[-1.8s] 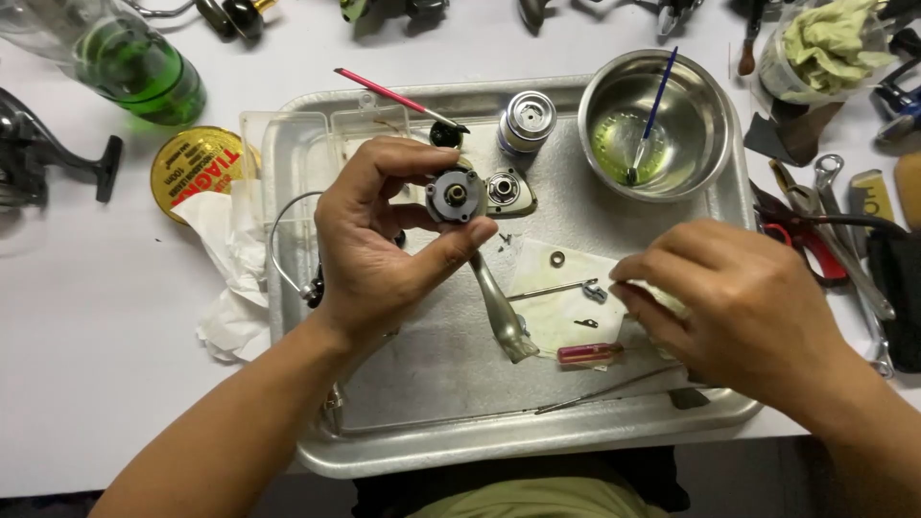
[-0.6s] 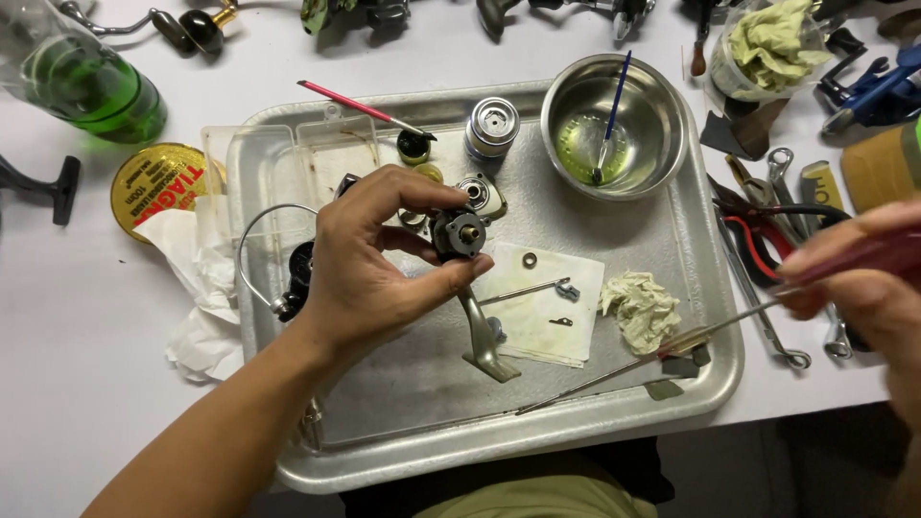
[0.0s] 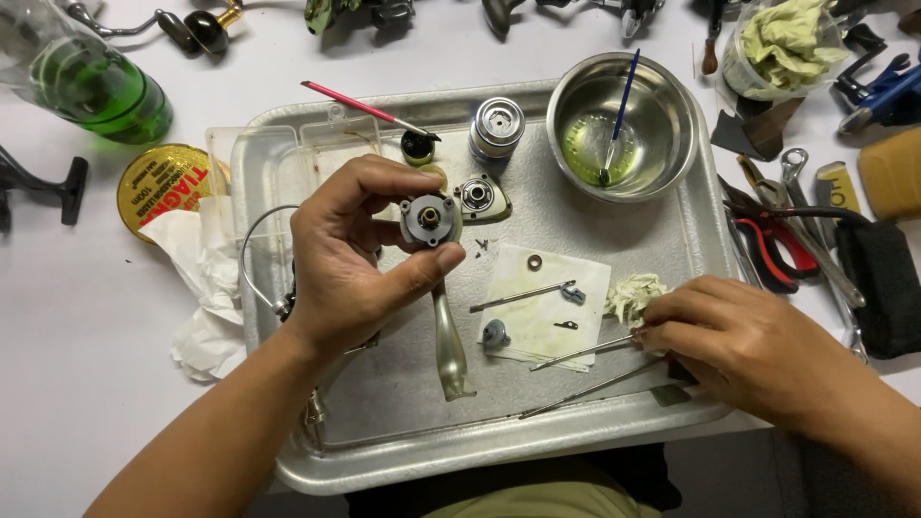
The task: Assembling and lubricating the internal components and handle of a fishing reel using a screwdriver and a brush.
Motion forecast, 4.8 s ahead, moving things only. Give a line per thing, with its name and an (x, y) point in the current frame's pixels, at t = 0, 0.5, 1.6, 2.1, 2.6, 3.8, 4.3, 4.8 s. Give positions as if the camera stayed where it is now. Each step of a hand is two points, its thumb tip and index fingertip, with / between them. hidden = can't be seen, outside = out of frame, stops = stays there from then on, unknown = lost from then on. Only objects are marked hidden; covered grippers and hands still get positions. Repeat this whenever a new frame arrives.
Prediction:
fishing reel body with silver foot: (430, 227) (444, 241) (463, 265) (465, 272) stops
short red-handled screwdriver: (630, 340) (612, 338) stops
long red-handled screwdriver: (626, 377) (636, 376) hidden hidden (741, 280) (752, 279) (752, 279) (749, 294)
left hand: (458, 248)/(432, 187) (473, 259)/(448, 197) (495, 288)/(485, 230) (497, 297)/(490, 241) (497, 298)/(491, 243) (501, 307)/(496, 254) stops

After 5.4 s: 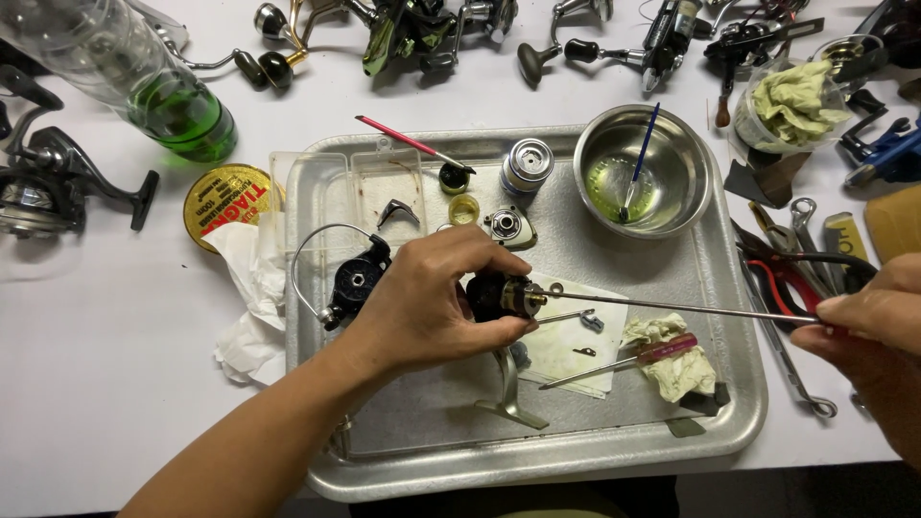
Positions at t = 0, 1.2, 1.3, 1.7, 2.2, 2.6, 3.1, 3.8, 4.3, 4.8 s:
right hand: (805, 340)/(820, 292) (785, 338)/(795, 307) (795, 338)/(805, 295) (791, 340)/(803, 285) (828, 319)/(833, 287) (836, 328)/(834, 301) (826, 326)/(827, 291) (820, 337)/(827, 302) (789, 349)/(804, 293) (788, 355)/(805, 281)

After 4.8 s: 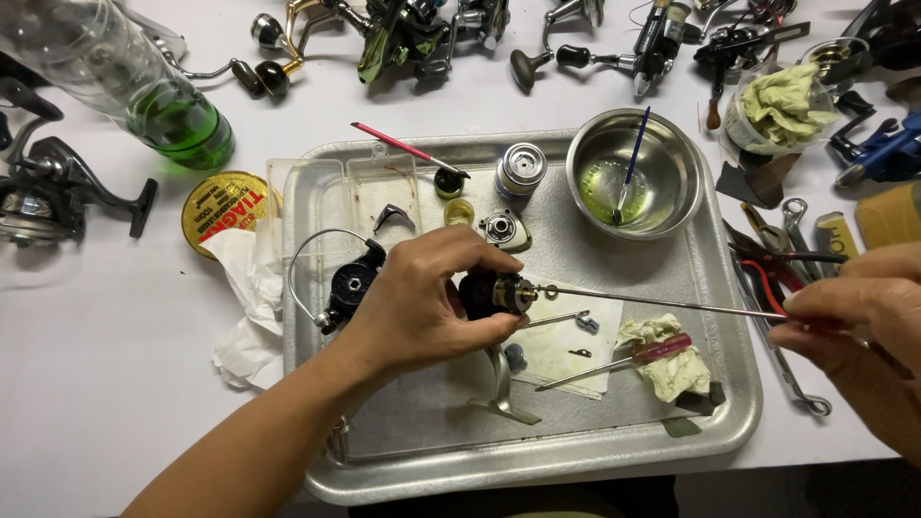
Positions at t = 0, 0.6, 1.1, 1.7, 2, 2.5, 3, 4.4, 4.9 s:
fishing reel body with silver foot: (486, 295) (488, 296) (488, 294) (487, 296) (487, 295) (470, 256) (378, 206) (245, 154) (171, 150)
long red-handled screwdriver: (745, 314) (746, 320) (745, 315) (743, 313) (743, 311) (774, 276) (636, 391) (621, 414) (621, 414)
black rotor with wire bail: (353, 285) (353, 285) (353, 285) (353, 285) (353, 285) (353, 285) (353, 285) (353, 285) (302, 336)
left hand: (517, 319)/(515, 271) (520, 320)/(518, 270) (520, 319)/(518, 271) (518, 318)/(517, 271) (518, 317)/(517, 270) (501, 270)/(482, 221) (401, 219)/(384, 165) (259, 147)/(234, 129) (155, 123)/(164, 116)
right hand: (779, 351)/(795, 279) (786, 345)/(782, 299) (773, 348)/(798, 305) (778, 345)/(793, 291) (759, 347)/(789, 290) (832, 296)/(807, 278) (646, 402)/(641, 383) (330, 356)/(311, 210) (313, 379)/(251, 300)

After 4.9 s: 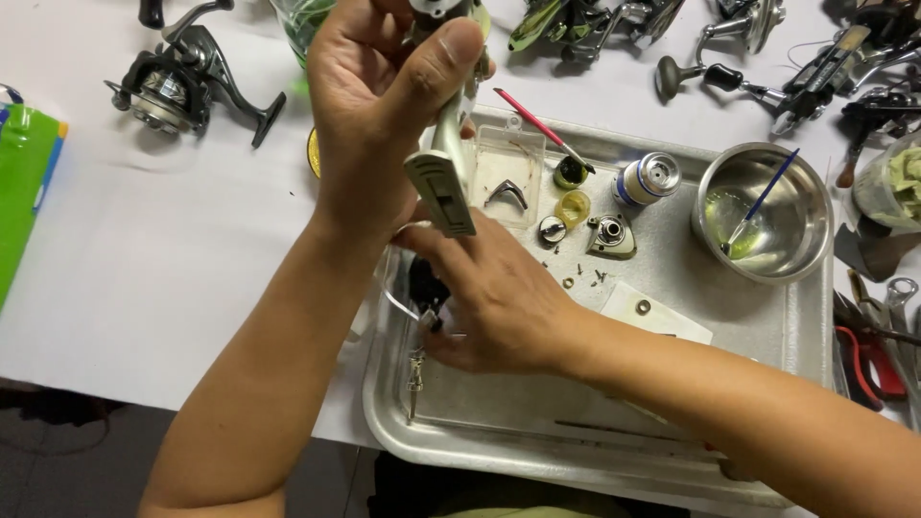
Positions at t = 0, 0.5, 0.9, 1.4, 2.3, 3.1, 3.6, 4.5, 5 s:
fishing reel body with silver foot: (446, 65) (448, 73) (492, 74) (504, 84) (577, 157) (621, 234) (619, 242) (618, 247) (614, 249)
black rotor with wire bail: (427, 283) (466, 333) stops
small round silver cap: (551, 229) (551, 229) (552, 230) (535, 270) (522, 280) hidden hidden hidden hidden
left hand: (465, 33)/(442, 28) (465, 32)/(441, 21) (514, 65)/(488, 45) (532, 86)/(506, 46) (607, 182)/(590, 110) (647, 264)/(640, 208) (644, 260)/(639, 220) (647, 270)/(636, 225) (635, 272)/(634, 225)
right hand: (420, 328)/(402, 235) (540, 247)/(533, 210) (569, 228)/(572, 214) (546, 268)/(553, 252) (565, 224)/(577, 239) (676, 274)/(662, 272) (663, 261)/(647, 263) (680, 270)/(683, 275) (733, 419)/(734, 406)

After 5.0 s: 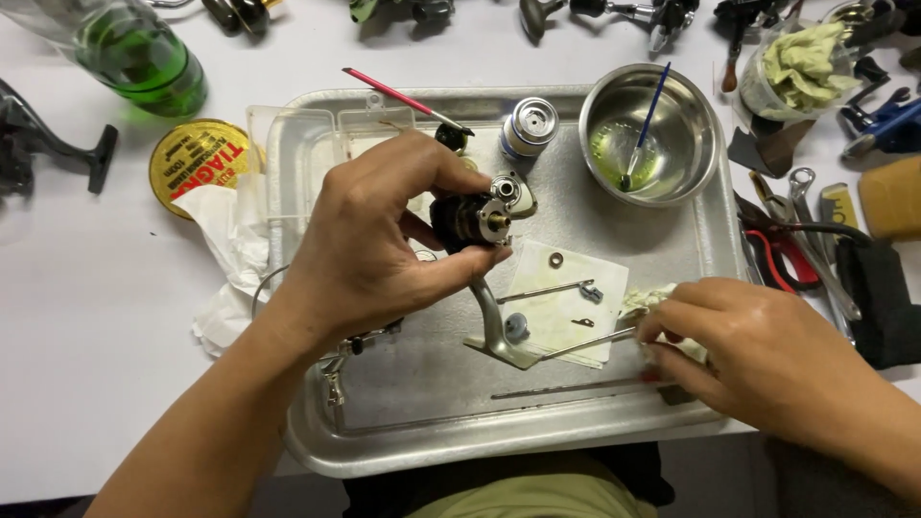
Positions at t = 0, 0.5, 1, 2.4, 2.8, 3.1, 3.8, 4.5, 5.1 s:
long red-handled screwdriver: (619, 381) (623, 387) (677, 380) (738, 299) (752, 292) (780, 289) (754, 290) stops
tiny screw: (507, 240) (510, 259) stops
left hand: (497, 243)/(477, 194) (503, 254)/(494, 209) (497, 256)/(494, 210) (495, 258)/(496, 213) stops
right hand: (654, 355)/(652, 342) (661, 394)/(666, 377) (728, 379)/(703, 368) (809, 326)/(801, 281) (796, 316)/(792, 284) (854, 309)/(849, 285) (838, 309)/(837, 282) (836, 314)/(836, 286) unknown

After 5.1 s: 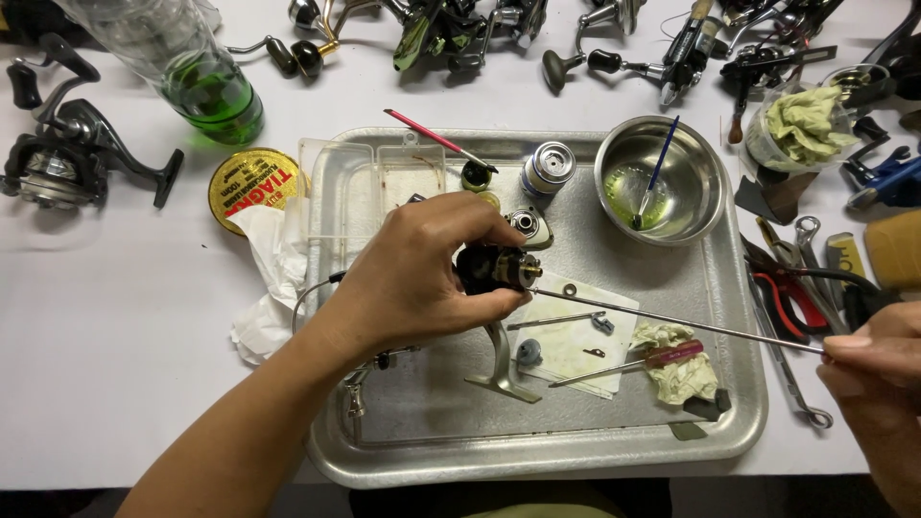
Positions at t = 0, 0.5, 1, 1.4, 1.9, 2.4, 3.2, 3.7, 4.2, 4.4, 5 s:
fishing reel body with silver foot: (492, 270) (487, 271) (486, 270) (488, 272) (486, 275) (486, 275) (490, 278) (492, 279) (492, 279) (494, 281) (503, 286)
long red-handled screwdriver: (752, 327) (747, 323) (725, 308) (718, 308) (717, 311) (717, 311) (717, 317) (716, 320) (709, 320) (712, 319) (738, 312)
left hand: (516, 292)/(518, 249) (505, 284)/(512, 244) (502, 282)/(511, 244) (501, 283)/(510, 249) (505, 288)/(513, 251) (505, 287)/(515, 250) (508, 288)/(518, 250) (511, 287)/(521, 254) (514, 287)/(522, 251) (516, 290)/(526, 254) (528, 302)/(535, 263)

